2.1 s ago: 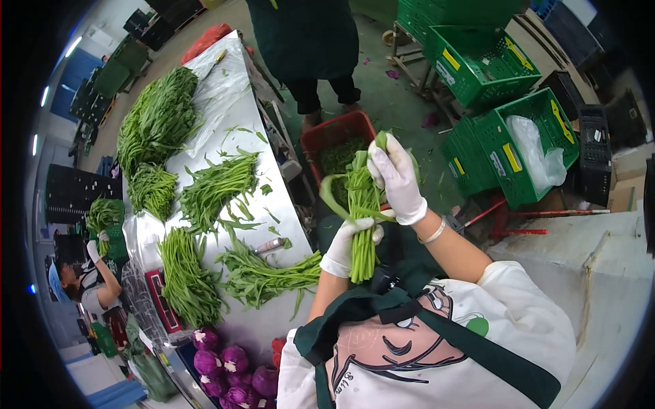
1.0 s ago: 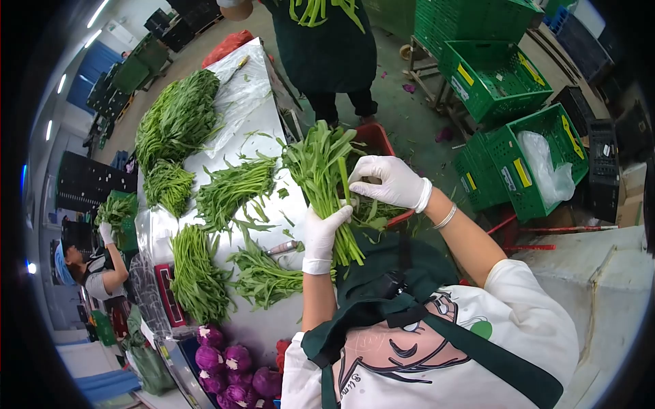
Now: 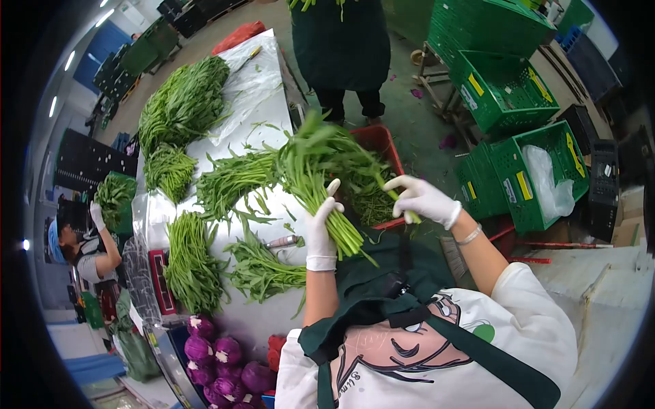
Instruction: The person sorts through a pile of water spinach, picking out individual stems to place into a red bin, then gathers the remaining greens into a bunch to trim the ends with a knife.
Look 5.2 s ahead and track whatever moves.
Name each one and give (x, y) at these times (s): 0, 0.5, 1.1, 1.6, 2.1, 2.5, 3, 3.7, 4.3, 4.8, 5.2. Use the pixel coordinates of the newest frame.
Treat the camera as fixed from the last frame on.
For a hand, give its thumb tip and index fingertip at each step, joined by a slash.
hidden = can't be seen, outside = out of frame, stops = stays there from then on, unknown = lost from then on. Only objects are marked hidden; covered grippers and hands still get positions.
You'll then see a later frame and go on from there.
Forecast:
bunch of water spinach: (315, 184) (316, 177) (324, 187) (328, 188) (326, 189) (328, 190) (303, 195) (305, 197) (328, 199) (360, 192) (375, 154)
single water spinach stem: hidden hidden hidden hidden (379, 177) (378, 201) hidden hidden hidden hidden hidden
left hand: (334, 200)/(328, 181) (333, 214)/(344, 180) (343, 217)/(341, 178) (348, 226)/(345, 179) (339, 219)/(344, 180) (344, 216)/(349, 184) (316, 222)/(316, 179) (316, 225)/(322, 187) (339, 235)/(349, 187) (347, 226)/(383, 200) (363, 194)/(356, 171)
right hand: (398, 204)/(386, 189) (355, 229)/(350, 214) (365, 204)/(363, 196) (355, 205)/(356, 202) (419, 168)/(417, 170) (392, 189)/(392, 194) (409, 176)/(405, 159) (385, 226)/(385, 217) (354, 215)/(355, 206) (387, 158)/(345, 173) (352, 147)/(348, 146)

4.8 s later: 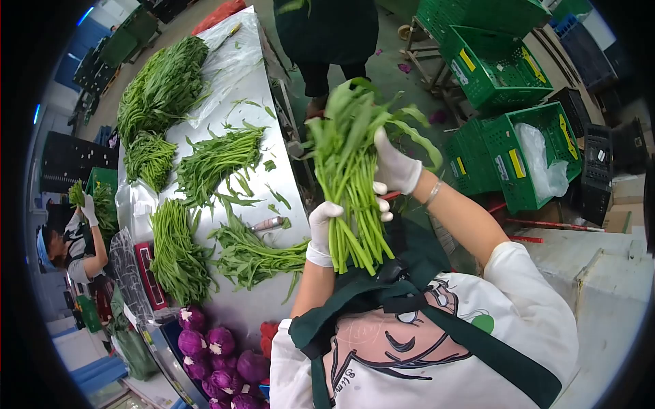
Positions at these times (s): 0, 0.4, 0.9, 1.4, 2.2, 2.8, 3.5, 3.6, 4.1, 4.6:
bunch of water spinach: (348, 169) (365, 127) (328, 173) (348, 189) (400, 75) (370, 70) (398, 86) (397, 87) (396, 100) (406, 78)
left hand: (335, 208)/(374, 178) (352, 170)/(343, 146) (331, 162)/(342, 166) (362, 199)/(356, 179) (379, 193)/(371, 189) (299, 156)/(311, 163) (340, 143)/(348, 117) (341, 141)/(350, 119) (328, 139)/(333, 126) (361, 171)/(358, 148)
right hand: (378, 131)/(331, 148) (339, 120)/(334, 118) (378, 184)/(369, 171) (368, 165)/(354, 149) (434, 41)/(412, 29) (418, 31)/(398, 16) (449, 43)/(426, 26) (450, 49)/(429, 33) (446, 62)/(423, 43) (462, 43)/(443, 25)

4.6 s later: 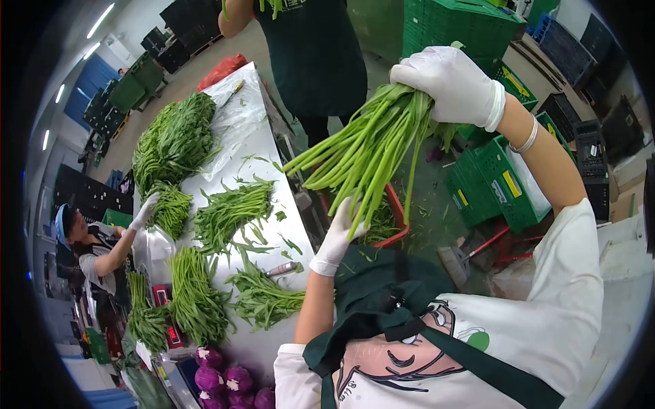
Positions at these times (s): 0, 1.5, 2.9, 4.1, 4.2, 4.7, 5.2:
bunch of water spinach: (381, 133) (389, 143) (369, 181) (400, 159) (402, 160) (386, 190) (386, 189)
left hand: (359, 214)/(355, 195) (304, 208)/(300, 199) (303, 212)/(310, 220) (329, 215)/(324, 211) (324, 217)/(320, 213) (351, 189)/(351, 191) (340, 199)/(333, 203)
right hand: (423, 92)/(404, 82) (428, 108)/(411, 98) (398, 143)/(386, 136) (444, 125)/(429, 112) (445, 125)/(430, 112) (422, 150)/(411, 145) (419, 147)/(409, 142)

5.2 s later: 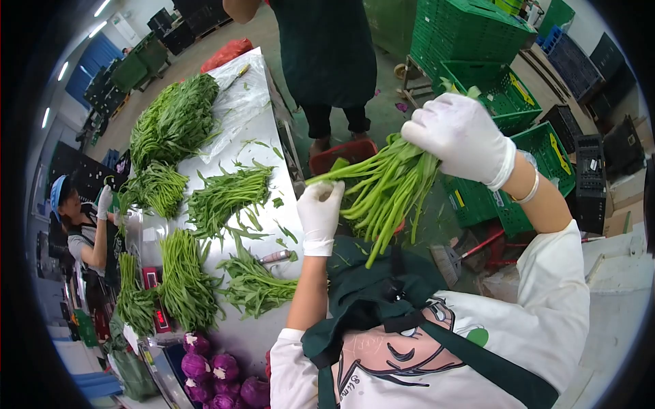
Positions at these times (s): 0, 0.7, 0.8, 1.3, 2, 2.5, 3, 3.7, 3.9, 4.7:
bunch of water spinach: (395, 179) (383, 185) (381, 186) (402, 160) (389, 178) (387, 180) (417, 122) (412, 167) (412, 176) (331, 168)
left hand: (343, 187)/(335, 191) (368, 192)/(366, 191) (362, 191)/(361, 189) (338, 225)/(329, 214) (365, 195)/(358, 177) (354, 184)/(357, 176) (329, 205)/(330, 197) (378, 179)/(424, 177) (394, 201)/(435, 191) (390, 206)/(374, 178)
right hand: (431, 140)/(422, 134) (412, 152)/(406, 148) (412, 152)/(407, 148) (444, 125)/(432, 114) (425, 151)/(414, 141) (420, 151)/(413, 139) (464, 102)/(451, 84) (430, 127)/(421, 112) (428, 133)/(415, 122) (378, 229)/(371, 205)

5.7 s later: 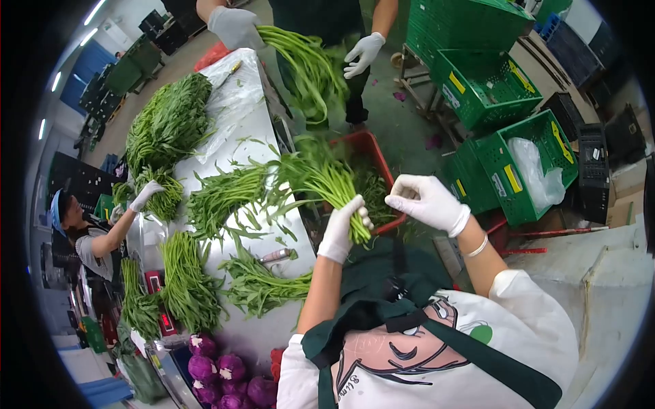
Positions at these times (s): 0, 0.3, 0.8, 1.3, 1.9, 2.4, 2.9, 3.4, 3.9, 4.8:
bunch of water spinach: (325, 179) (344, 170) (353, 168) (389, 162) (374, 170) (356, 165) (287, 228) (294, 185) (258, 269) (205, 306)
left hand: (359, 197)/(361, 203) (387, 210)/(386, 212) (398, 209)/(391, 194) (373, 240)/(378, 237) (363, 236)/(364, 234) (337, 241)/(352, 238) (243, 258)/(249, 232) (228, 272)/(237, 251) (300, 226)/(302, 219) (254, 298)/(261, 296)
right hand: (389, 204)/(398, 202) (370, 196)/(387, 187) (386, 236)/(376, 203) (393, 197)/(394, 197) (404, 184)/(406, 183) (387, 187)/(387, 184) (356, 251)/(337, 235) (349, 235)/(343, 228) (329, 233)/(312, 220) (262, 293)/(257, 283)

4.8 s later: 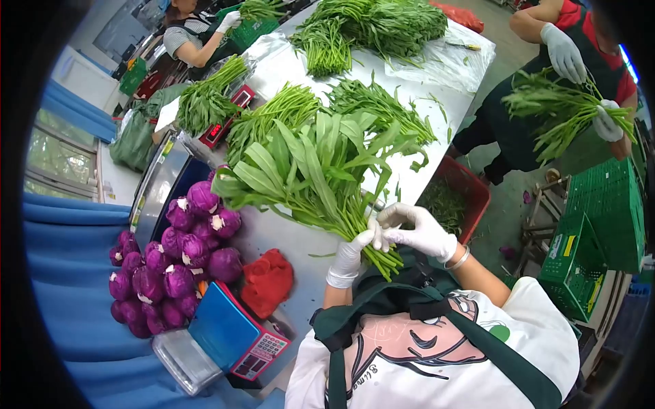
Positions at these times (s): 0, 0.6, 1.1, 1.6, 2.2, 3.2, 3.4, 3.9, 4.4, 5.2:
bunch of water spinach: (317, 184) (366, 230) (368, 227) (339, 201) (313, 178) (302, 179) (304, 181) (304, 184) (308, 185) (301, 185)
left hand: (373, 231)/(374, 234) (350, 261)/(350, 262) (347, 268)/(348, 271) (364, 210)/(370, 216) (344, 201)/(355, 202) (355, 203)/(362, 204) (353, 200)/(359, 201) (351, 204)/(356, 208) (357, 204)/(362, 207) (344, 209)/(356, 210)
right hand: (387, 236)/(380, 219) (368, 250)/(364, 209) (372, 234)/(369, 197) (375, 217)/(372, 186) (383, 206)/(371, 228) (329, 177)/(330, 169) (338, 179)/(340, 170) (347, 180)/(347, 172) (375, 155)/(365, 145) (349, 188)/(354, 190)

